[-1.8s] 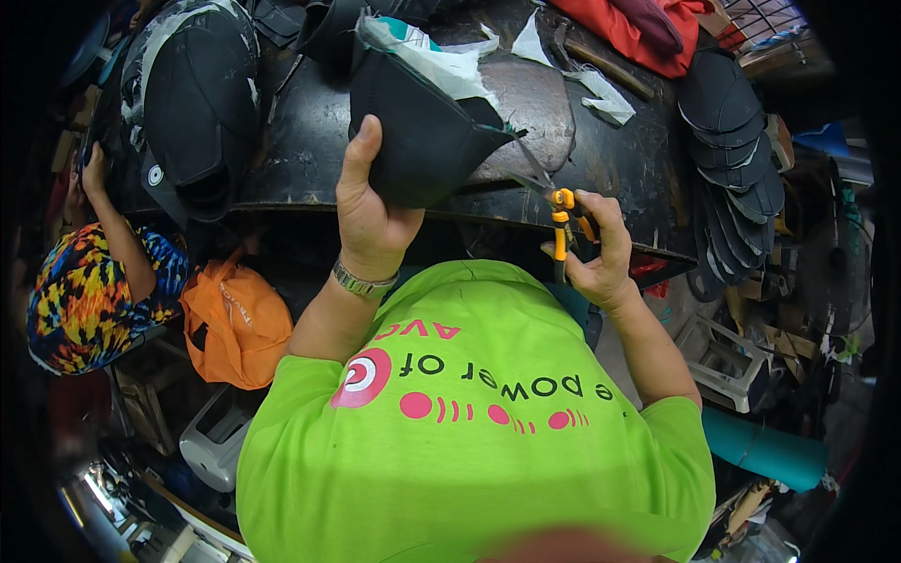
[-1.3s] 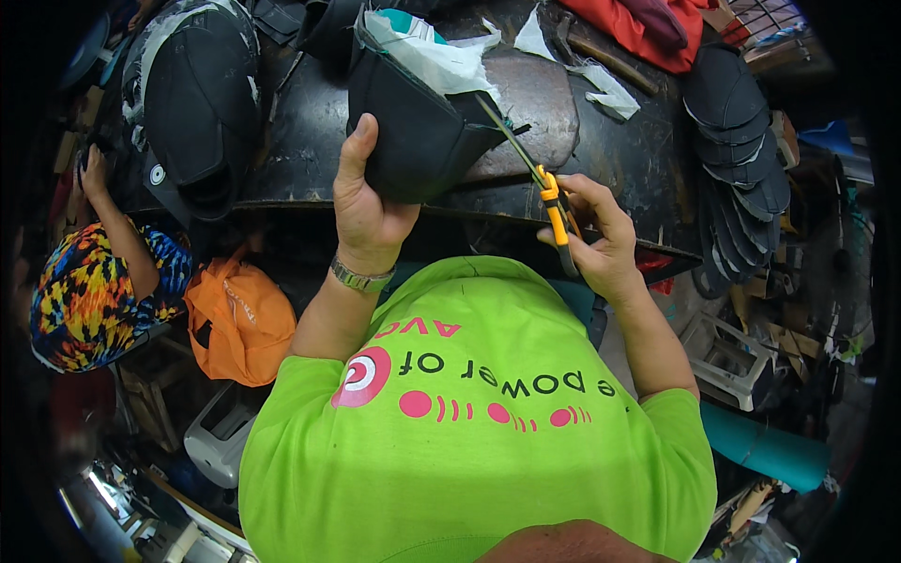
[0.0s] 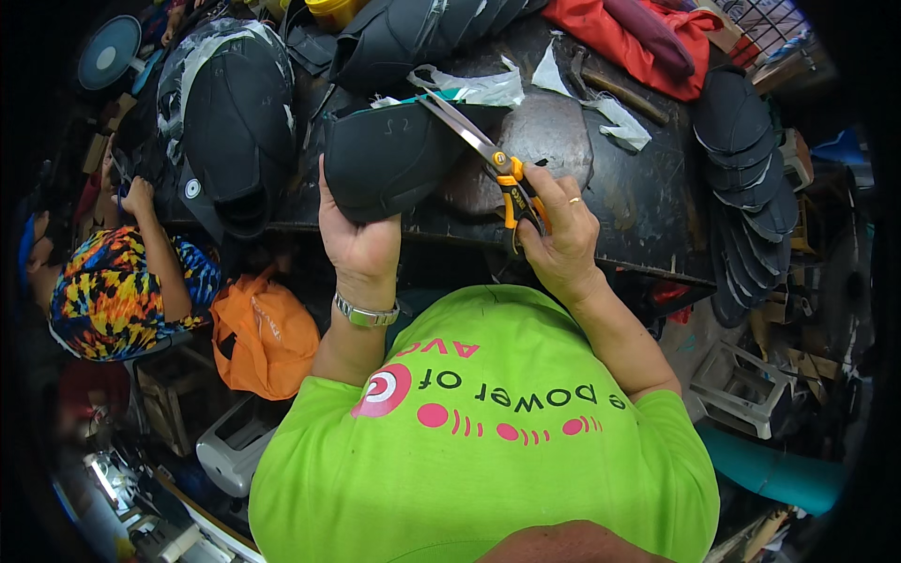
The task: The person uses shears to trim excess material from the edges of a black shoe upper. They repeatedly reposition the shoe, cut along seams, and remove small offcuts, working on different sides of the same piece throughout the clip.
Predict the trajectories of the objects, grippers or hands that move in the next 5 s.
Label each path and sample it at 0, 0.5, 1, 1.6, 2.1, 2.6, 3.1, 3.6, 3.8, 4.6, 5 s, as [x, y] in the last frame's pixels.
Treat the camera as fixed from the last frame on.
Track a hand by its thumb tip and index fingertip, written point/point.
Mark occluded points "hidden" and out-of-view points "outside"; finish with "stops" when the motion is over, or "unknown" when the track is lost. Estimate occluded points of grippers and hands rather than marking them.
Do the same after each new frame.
black shoe upper: [391, 155] [403, 157] [418, 164] [459, 163] [470, 158] [482, 154] [496, 162] [502, 166] [500, 167] [488, 159] [484, 163]
orange and black handled shears: [504, 169] [546, 199] [571, 210] [564, 238] [568, 237] [563, 246] [550, 252] [555, 258] [554, 257] [544, 239] [542, 236]
left hand: [319, 162]/[340, 133] [327, 157]/[356, 127] [333, 169]/[370, 137] [447, 198]/[476, 200] [480, 204]/[471, 235] [476, 192]/[445, 234] [485, 202]/[462, 240] [497, 200]/[460, 242] [496, 208]/[470, 242] [493, 211]/[458, 248] [490, 209]/[457, 244]
right hand: [528, 220]/[527, 168] [553, 251]/[561, 194] [583, 262]/[588, 205] [569, 257]/[571, 244] [578, 253]/[567, 266] [568, 276]/[555, 287] [530, 301]/[527, 275] [530, 305]/[535, 285] [531, 304]/[540, 294] [521, 283]/[530, 280] [518, 278]/[530, 277]

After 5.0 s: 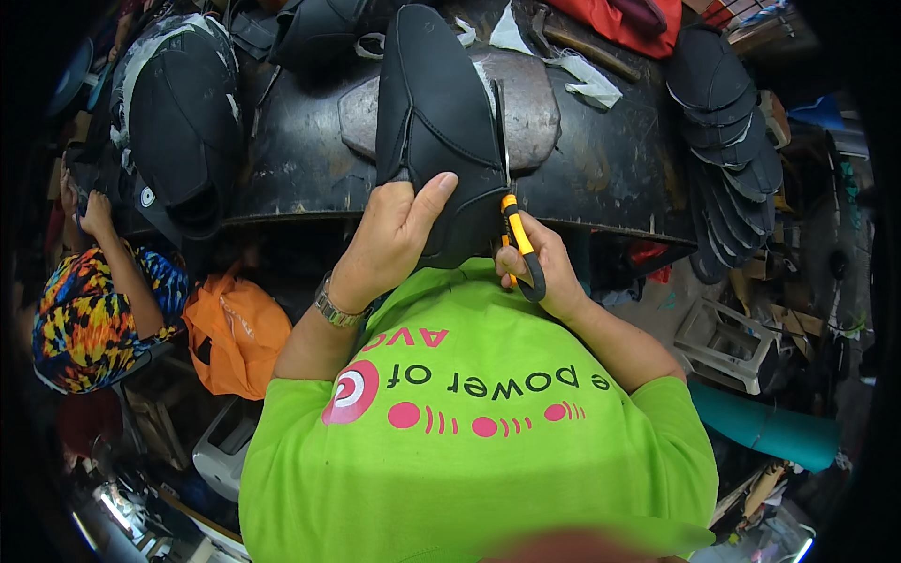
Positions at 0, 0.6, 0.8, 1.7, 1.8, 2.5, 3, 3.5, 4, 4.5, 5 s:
black shoe upper: [439, 129] [437, 134] [435, 135] [441, 145] [440, 149] [440, 175] [451, 183] [449, 185] [442, 186] [436, 119] [427, 155]
orange and black handled shears: [510, 203] [506, 204] [503, 207] [511, 212] [509, 214] [531, 225] [534, 216] [529, 228] [525, 224] [607, 129] [558, 121]
left hand: [449, 178]/[417, 218] [448, 184]/[413, 225] [448, 188]/[413, 226] [451, 217]/[455, 228] [446, 231]/[462, 223] [433, 117]/[445, 61] [445, 125]/[441, 96] [436, 128]/[426, 95] [447, 129]/[429, 98] [396, 65]/[389, 63] [498, 127]/[515, 88]
right hand: [487, 249]/[500, 247] [485, 246]/[493, 253] [483, 248]/[489, 251] [496, 260]/[489, 255] [502, 262]/[492, 254] [541, 270]/[530, 252] [523, 270]/[549, 256] [512, 276]/[542, 260] [511, 270]/[537, 264] [596, 157]/[582, 168] [535, 161]/[536, 156]

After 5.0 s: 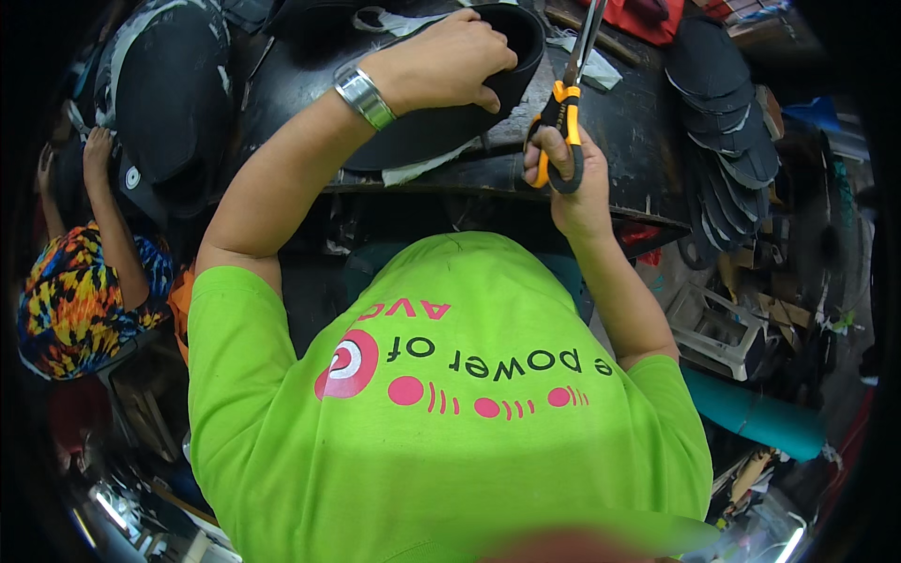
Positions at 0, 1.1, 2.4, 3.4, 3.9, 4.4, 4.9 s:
black shoe upper: [429, 124] [442, 64] [432, 101] [439, 80] [443, 40] [487, 126] [497, 109]
orange and black handled shears: [566, 93] [520, 159] [545, 118] [615, 119] [614, 114] [614, 114] hidden
left hand: [503, 98]/[521, 62] [436, 51]/outside [424, 65]/[413, 21] [385, 88]/[384, 47] [386, 89]/[379, 37] [395, 101]/[402, 81] [453, 98]/[468, 73]
right hand: [539, 132]/[539, 128] [480, 186]/[482, 180] [537, 156]/[556, 157] [616, 154]/[638, 146] [517, 168]/[485, 129] [536, 136]/[512, 98] [573, 100]/[571, 71]

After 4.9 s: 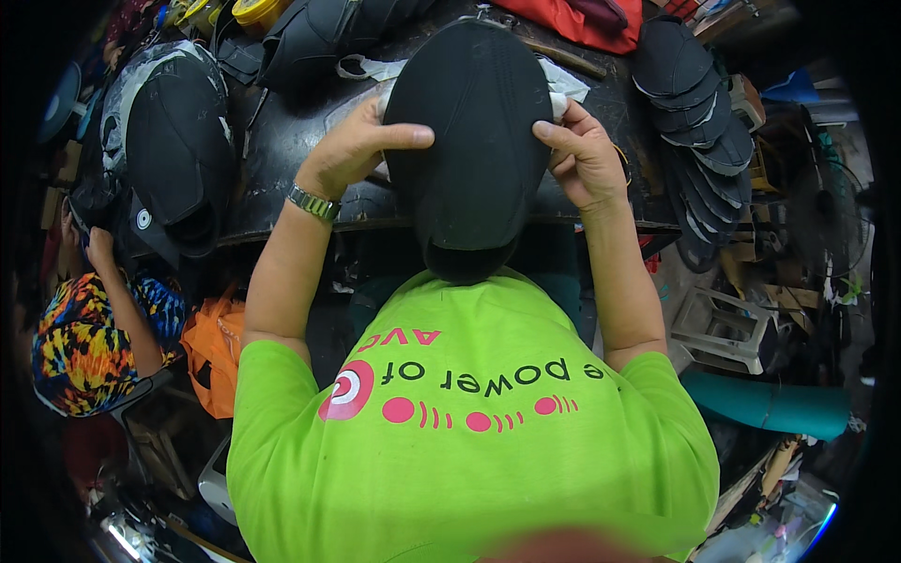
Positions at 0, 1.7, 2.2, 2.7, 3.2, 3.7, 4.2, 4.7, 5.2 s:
black shoe upper: [469, 144] [414, 142] [391, 152] [391, 142] [388, 135] [387, 138] [388, 149] [386, 157] [395, 163]
orange and black handled shears: hidden [586, 134] [566, 133] [484, 188] [487, 191] [487, 193] [479, 183] [483, 186] [488, 184]
left hand: [426, 138]/[439, 112] [348, 88]/[343, 63] [328, 95]/[324, 72] [320, 83]/[308, 56] [323, 72]/[311, 40] [323, 76]/[310, 43] [338, 86]/[340, 56] [351, 87]/[358, 67] [366, 97]/[373, 69]
right hand: [539, 124]/[535, 96] [596, 168]/[617, 160] [583, 182]/[578, 167] [504, 244]/[466, 213] [499, 245]/[466, 214] [479, 247]/[491, 234] [487, 224]/[469, 211] [488, 227]/[487, 223] [500, 223]/[486, 216]

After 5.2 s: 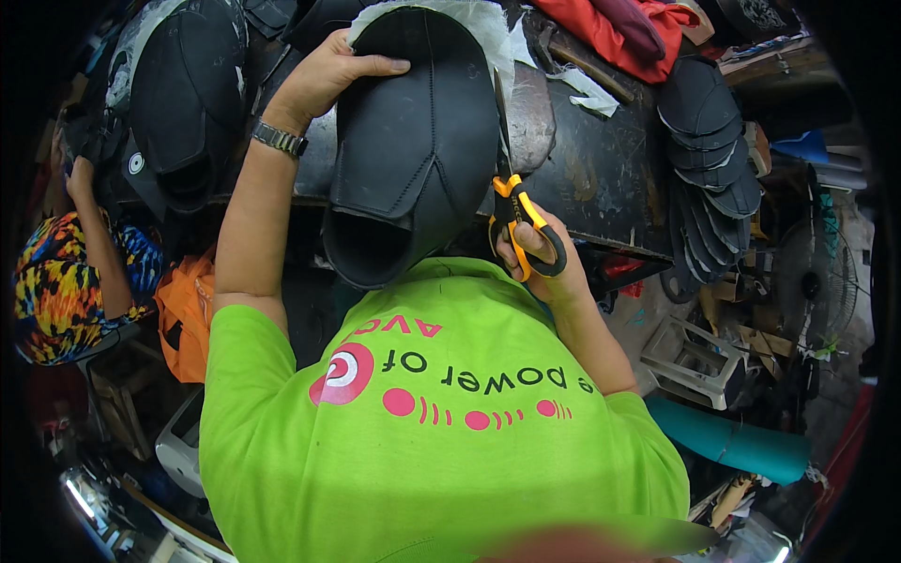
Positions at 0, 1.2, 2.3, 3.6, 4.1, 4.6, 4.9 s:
black shoe upper: [412, 145] [406, 169] [411, 179] [395, 204] [393, 217] [397, 208] [411, 187]
orange and black handled shears: [507, 184] [512, 196] [511, 192] [531, 202] [541, 213] [609, 163] [614, 154]
left hand: [398, 71]/[411, 45] [410, 101]/[432, 71] [417, 118]/[438, 92] [424, 165]/[443, 151] [427, 187]/[442, 177] [440, 183]/[457, 171] [460, 176]/[490, 157]
right hand: [513, 226]/[497, 216] [532, 237]/[497, 222] [527, 240]/[492, 214] [558, 244]/[537, 230] [572, 252]/[563, 238] [607, 194]/[625, 193] [604, 187]/[625, 153]

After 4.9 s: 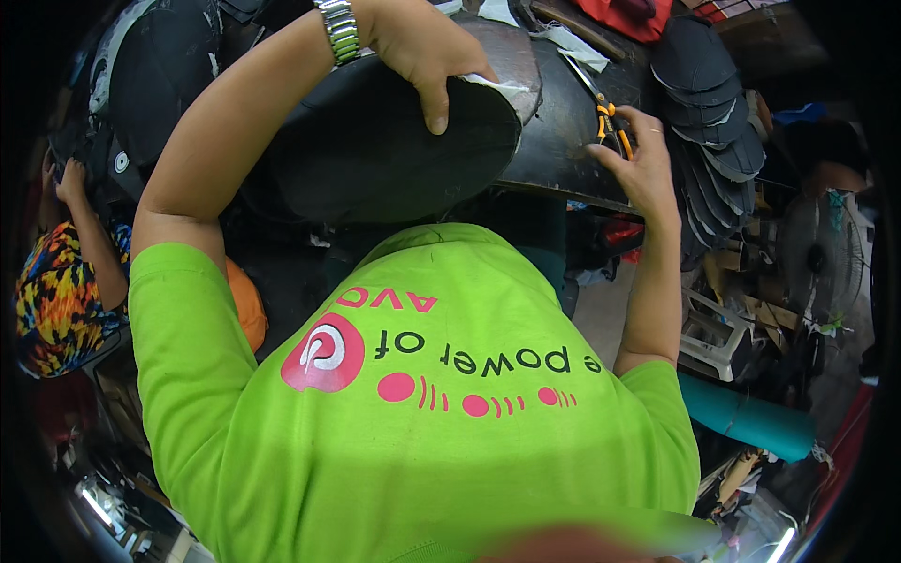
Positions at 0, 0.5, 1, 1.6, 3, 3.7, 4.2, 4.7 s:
black shoe upper: [387, 152] [411, 146] [391, 95] [381, 101] [380, 108] [374, 103] [371, 98] [369, 95]
thin white fabric offcut: [518, 96] [525, 88] [511, 102] [487, 109] hidden [486, 95] [495, 95] [487, 101]
left hand: [437, 136]/[471, 116] [510, 76]/[532, 46] [403, 153]/[400, 124] [394, 143]/[414, 128] [387, 178]/[403, 155] [420, 152]/[439, 127] [413, 146]/[422, 136] [419, 146]/[425, 142]
right hand: [598, 145]/[618, 110] [479, 112]/[461, 109] [469, 112]/[443, 105] [437, 127]/[418, 167] [471, 130]/[428, 136] [468, 135]/[470, 123] [520, 121]/[525, 97] [618, 154]/[633, 144]

